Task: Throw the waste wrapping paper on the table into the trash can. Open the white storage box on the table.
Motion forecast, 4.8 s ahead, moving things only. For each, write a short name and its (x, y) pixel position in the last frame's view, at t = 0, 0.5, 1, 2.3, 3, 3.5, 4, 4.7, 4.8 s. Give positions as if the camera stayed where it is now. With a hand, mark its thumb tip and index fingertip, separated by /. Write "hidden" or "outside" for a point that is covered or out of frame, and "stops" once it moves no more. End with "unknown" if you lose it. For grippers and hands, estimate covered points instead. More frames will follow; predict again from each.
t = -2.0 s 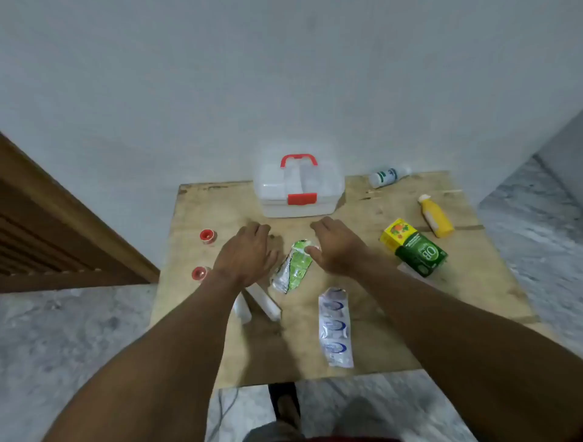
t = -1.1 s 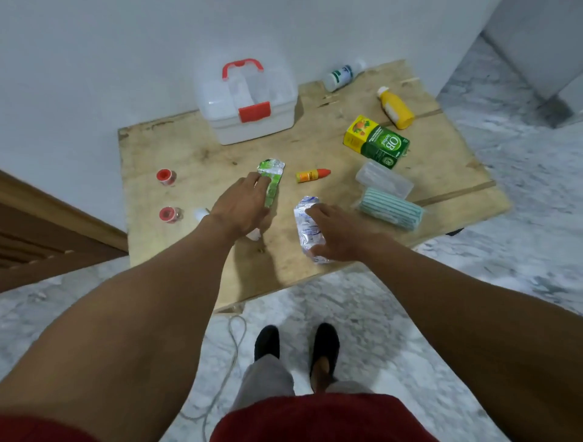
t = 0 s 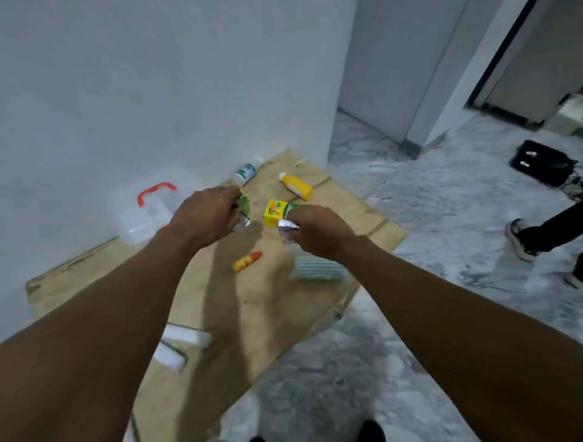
green and white wrapper: (242, 212) (421, 175) (428, 147) (354, 241) hidden hidden hidden hidden hidden
silver and blue wrapper: (287, 228) (477, 180) (465, 137) (355, 238) (408, 180) hidden hidden hidden hidden
left hand: (237, 209)/(237, 202) (417, 169)/(411, 166) (424, 146)/(418, 145) (353, 246)/(346, 243) (386, 154)/(376, 154) (397, 111)/(384, 104) (389, 203)/(365, 200) (216, 273)/(189, 265) (192, 260)/(170, 252)
right hand: (289, 231)/(291, 234) (465, 184)/(467, 182) (458, 145)/(467, 144) (361, 236)/(353, 233) (398, 150)/(391, 145) (414, 100)/(404, 91) (398, 174)/(381, 162) (239, 253)/(234, 235) (216, 245)/(214, 228)

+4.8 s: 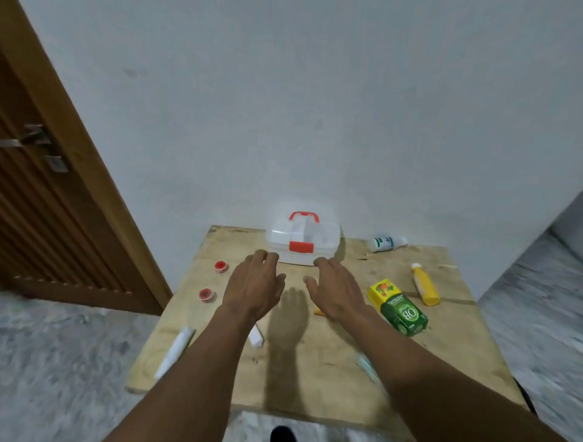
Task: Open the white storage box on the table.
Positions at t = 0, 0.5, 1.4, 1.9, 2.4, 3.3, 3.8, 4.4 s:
white storage box with red handle and latch: (303, 237) (303, 237) (303, 236) (303, 235) (300, 237) (293, 246) stops
left hand: (283, 272)/(276, 257) (285, 241)/(281, 222) (280, 239)/(283, 228) (280, 239)/(283, 228) (281, 247)/(268, 221) (277, 258)/(262, 233) (276, 260)/(259, 236) (276, 261)/(258, 236)
right hand: (307, 276)/(316, 264) (298, 249)/(296, 260) (300, 232)/(302, 240) (310, 240)/(316, 227) (309, 240)/(313, 235) (308, 220)/(313, 215) (317, 180)/(322, 183) (320, 185)/(324, 185)

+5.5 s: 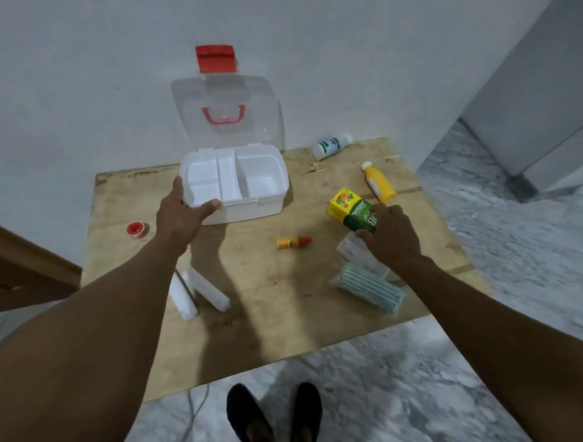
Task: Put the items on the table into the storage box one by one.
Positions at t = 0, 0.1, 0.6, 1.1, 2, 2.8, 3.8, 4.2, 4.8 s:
white storage box with red handle and latch: (234, 180) (235, 179) (236, 179) (232, 179) (231, 169) (226, 168) (234, 176) stops
green and yellow medicine carton: (355, 212) (357, 211) (355, 199) (272, 153) (243, 172) (245, 184) stops
clear plastic case: (363, 255) (363, 255) (363, 255) (363, 255) (363, 255) (363, 255) (354, 241) (334, 178) (257, 167)
left hand: (220, 201)/(193, 181) (220, 200)/(196, 182) (223, 200)/(197, 179) (217, 202)/(191, 178) (223, 192)/(197, 164) (225, 195)/(191, 153) (227, 200)/(189, 165) stops
right hand: (357, 233)/(374, 212) (361, 230)/(380, 207) (366, 222)/(381, 199) (298, 173)/(303, 143) (235, 193)/(242, 172) (269, 165)/(275, 150) (357, 259)/(367, 236) (336, 199)/(345, 167) (267, 177)/(276, 156)

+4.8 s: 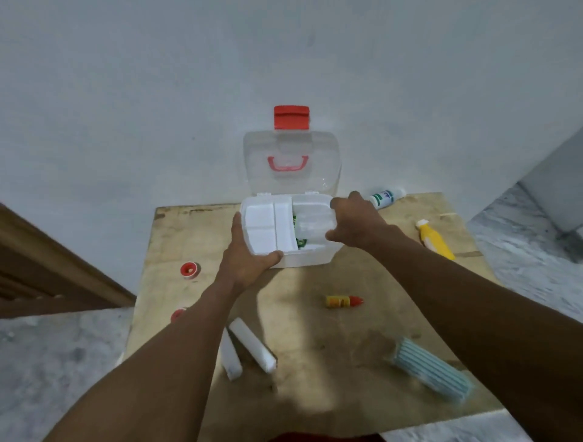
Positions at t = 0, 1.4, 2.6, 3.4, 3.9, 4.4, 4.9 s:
clear plastic case: (315, 221) (301, 217) stops
teal striped mask pack: (433, 369) (433, 369) (414, 352) (353, 204) (333, 221) (306, 238) (307, 239)
right hand: (326, 233)/(335, 211) (303, 228)/(309, 207) (424, 368)/(431, 346) (360, 223)/(371, 201) (354, 224)/(354, 205) (305, 243)/(314, 227) (294, 248)/(298, 242)

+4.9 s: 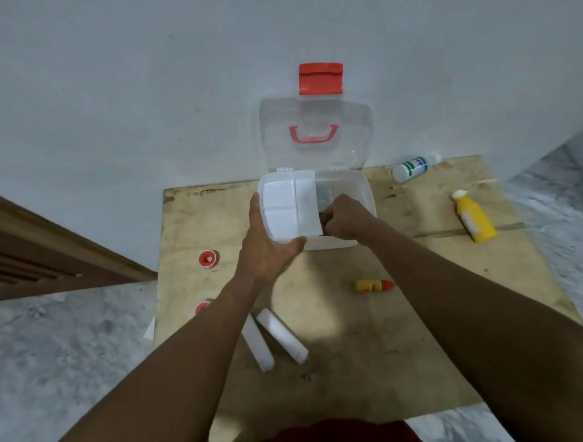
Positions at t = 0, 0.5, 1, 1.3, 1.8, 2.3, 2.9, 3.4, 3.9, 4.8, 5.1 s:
white storage box with red handle and latch: (315, 206) (313, 207) (315, 206) (319, 207) (325, 208) (331, 205) (335, 202) (329, 203) (328, 202) (326, 201) (333, 200)
yellow bottle with white cap: (474, 217) (474, 217) (474, 217) (474, 217) (468, 224) (463, 231) (417, 176) (359, 187) (348, 185) (356, 190) (351, 191)
left hand: (307, 240)/(264, 193) (307, 240)/(258, 193) (311, 239)/(273, 194) (313, 236)/(265, 193) (321, 235)/(279, 193) (328, 232)/(288, 194) (331, 229)/(288, 192) (327, 229)/(273, 193) (326, 229)/(274, 193) (325, 229)/(280, 190) (326, 229)/(287, 191)
right hand: (319, 231)/(322, 224) (321, 225)/(330, 217) (333, 207)/(337, 209) (396, 190)/(395, 194) (460, 216)/(456, 196) (457, 209)/(452, 190) (419, 172)/(432, 145) (355, 191)/(368, 163) (354, 190)/(359, 166) (363, 192)/(370, 173) (403, 167)/(405, 167)

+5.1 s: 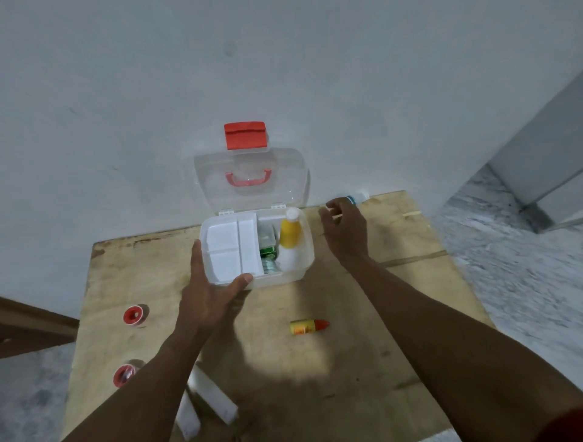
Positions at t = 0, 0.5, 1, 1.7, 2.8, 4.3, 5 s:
white bottle with green label: (353, 199) (341, 207) (342, 217) (295, 231) (295, 247) stops
small yellow bottle with red cap: (309, 326) (309, 326) (309, 326) (309, 326) (309, 326) (308, 323) (295, 247)
left hand: (250, 274)/(212, 239) (259, 269)/(226, 232) (257, 271)/(222, 234) (250, 274)/(205, 239) (252, 272)/(213, 239) (252, 277)/(202, 238) (253, 276)/(207, 239)
right hand: (323, 209)/(327, 208) (352, 194)/(369, 197) (346, 201)/(364, 190) (297, 237)/(307, 204) (293, 245)/(294, 228) (314, 327)/(312, 318) (297, 249)/(302, 236)

